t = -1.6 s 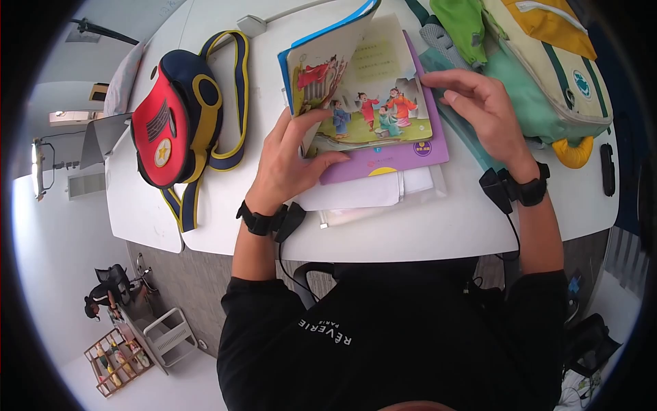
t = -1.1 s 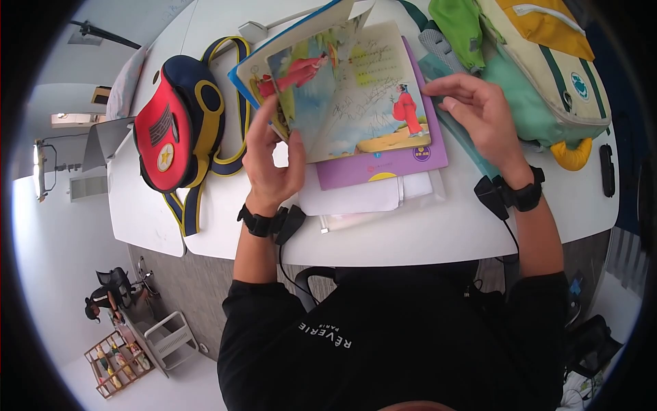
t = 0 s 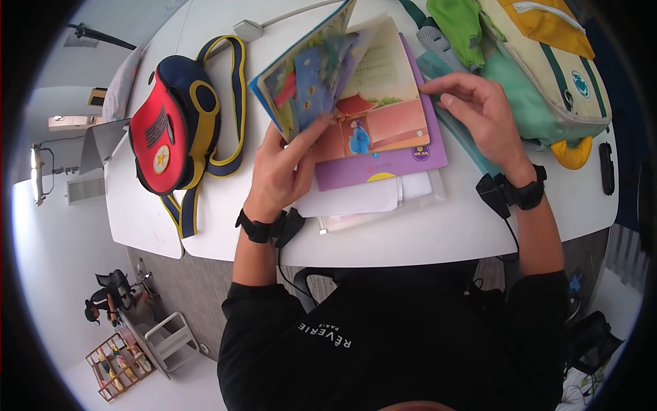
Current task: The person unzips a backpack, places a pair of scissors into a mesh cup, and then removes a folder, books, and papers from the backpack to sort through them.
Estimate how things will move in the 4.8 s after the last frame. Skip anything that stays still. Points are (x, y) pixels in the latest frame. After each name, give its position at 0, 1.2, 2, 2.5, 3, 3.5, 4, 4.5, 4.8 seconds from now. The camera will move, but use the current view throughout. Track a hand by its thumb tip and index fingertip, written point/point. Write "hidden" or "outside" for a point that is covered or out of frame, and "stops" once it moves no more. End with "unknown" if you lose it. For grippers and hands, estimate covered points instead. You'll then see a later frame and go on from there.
left hand: (303, 140)/(320, 109) (305, 139)/(312, 106) (343, 164)/(329, 108) (298, 139)/(296, 105) (329, 153)/(331, 112) (306, 149)/(326, 114) (332, 155)/(334, 112) (306, 153)/(334, 118) (338, 164)/(332, 112)

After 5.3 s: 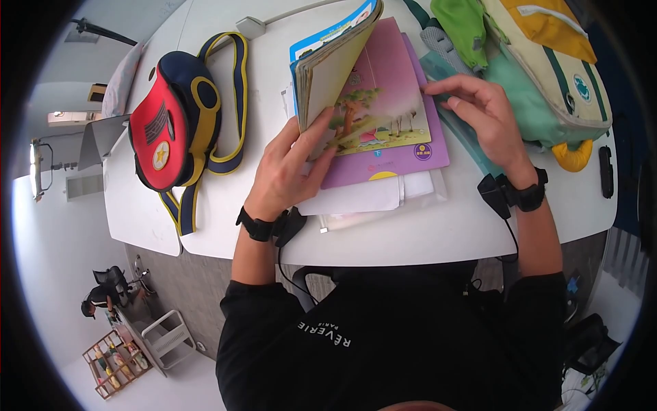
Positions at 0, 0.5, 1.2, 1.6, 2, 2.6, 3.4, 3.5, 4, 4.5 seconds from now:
blue picture book: (359, 84) (346, 84) (346, 85) (346, 84) (347, 84) (349, 86) (352, 83) stops
left hand: (329, 151)/(334, 111) (306, 139)/(282, 96) (339, 156)/(322, 92) (336, 159)/(321, 94) (334, 162)/(322, 99) (303, 148)/(296, 101) (329, 155)/(325, 102) (320, 151)/(320, 101) (314, 152)/(330, 107) (327, 150)/(330, 106)

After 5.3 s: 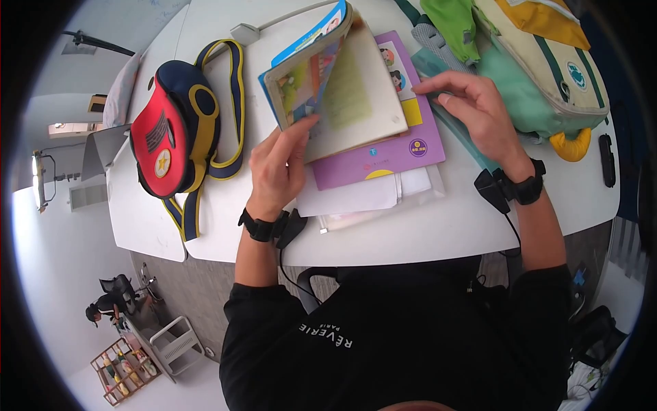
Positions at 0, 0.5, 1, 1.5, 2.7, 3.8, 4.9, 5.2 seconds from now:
blue picture book: (337, 84) (340, 82) (340, 82) (339, 82) (339, 83) (332, 81) (325, 80) (323, 81)
left hand: (307, 134)/(309, 116) (326, 151)/(326, 114) (308, 156)/(335, 117) (317, 151)/(328, 115) (305, 151)/(330, 116) (304, 153)/(327, 118) (306, 143)/(323, 104) (316, 150)/(329, 114)

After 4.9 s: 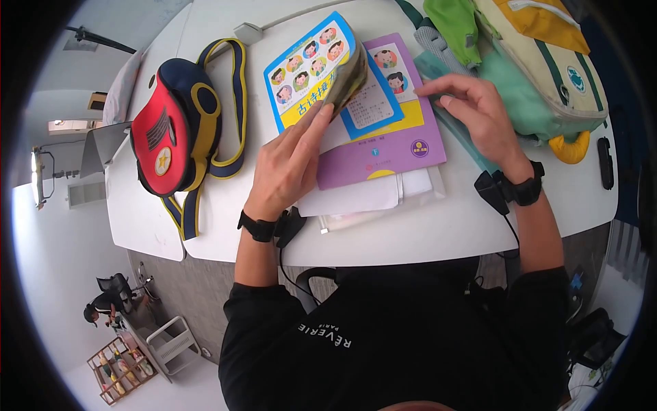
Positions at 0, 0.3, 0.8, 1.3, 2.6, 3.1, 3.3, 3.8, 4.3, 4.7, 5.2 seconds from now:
blue picture book: (328, 80) (326, 82) (325, 81) (322, 82) (285, 78) stops
purple picture book: (382, 139) (382, 139) (382, 139) (352, 133) (353, 93) (361, 88) (364, 88) (363, 90) (369, 90) (368, 92) (345, 89)
left hand: (309, 143)/(327, 104) (318, 149)/(332, 114) (328, 143)/(313, 101) (323, 142)/(303, 103) (338, 167)/(337, 136) (319, 147)/(332, 129) (315, 146)/(332, 128) (316, 146)/(332, 130) (310, 151)/(338, 134) (307, 146)/(325, 126) (316, 144)/(311, 107)
right hand: (446, 99)/(425, 93) (447, 98)/(426, 94) (480, 84)/(438, 64) (427, 115)/(412, 79) (431, 105)/(412, 82) (446, 93)/(424, 87) (459, 101)/(433, 89) (449, 107)/(421, 80) (429, 117)/(411, 96) (418, 127)/(402, 109) (420, 124)/(405, 110)

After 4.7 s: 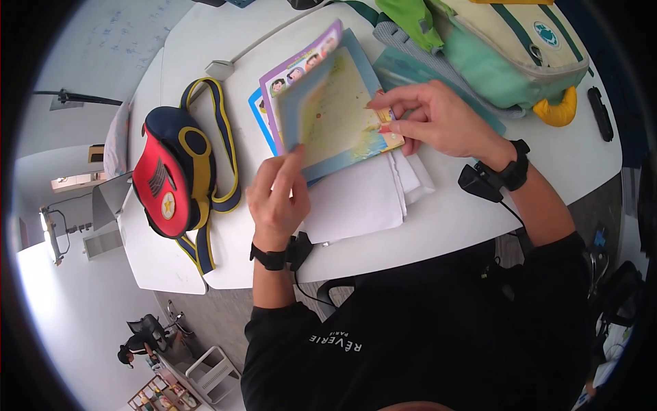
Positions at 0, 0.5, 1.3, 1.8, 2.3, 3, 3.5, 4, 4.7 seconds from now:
purple picture book: (331, 108) (309, 111) (312, 111) (311, 112) (317, 110) (321, 112) (316, 113) stops
left hand: (291, 170)/(301, 149) (298, 166)/(283, 134) (323, 176)/(285, 125) (285, 170)/(275, 138) (285, 172)/(293, 135) (320, 174)/(303, 135) (285, 171)/(299, 133) (317, 172)/(300, 133) (290, 175)/(297, 131)
right hand: (391, 128)/(373, 113) (392, 125)/(376, 113) (392, 120)/(374, 99) (395, 113)/(382, 78) (406, 126)/(375, 98) (397, 119)/(375, 96) (400, 113)/(377, 85) (399, 111)/(376, 80) (399, 111)/(378, 79)

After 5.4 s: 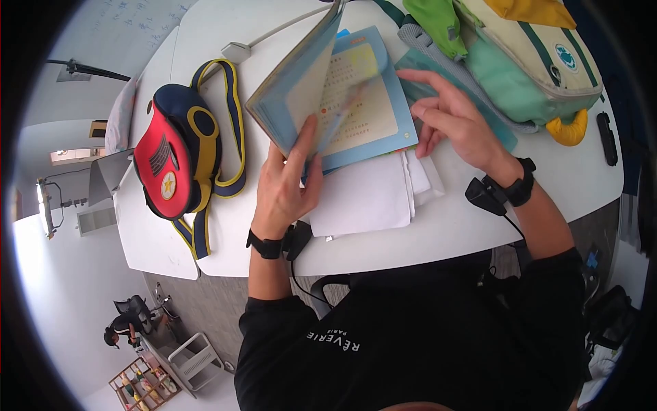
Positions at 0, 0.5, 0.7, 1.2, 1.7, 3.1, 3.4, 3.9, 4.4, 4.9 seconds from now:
left hand: (313, 160)/(313, 118) (301, 163)/(316, 121) (319, 163)/(320, 120) (332, 168)/(314, 118) (334, 171)/(317, 120) (328, 167)/(320, 124) (326, 165)/(318, 121) (301, 156)/(294, 118) (322, 165)/(305, 115) (336, 172)/(302, 114)
right hand: (422, 112)/(401, 79) (436, 128)/(399, 92) (419, 126)/(396, 99) (418, 119)/(396, 94) (422, 113)/(400, 86) (419, 114)/(398, 88) (419, 115)/(399, 90) (421, 115)/(403, 94) stops

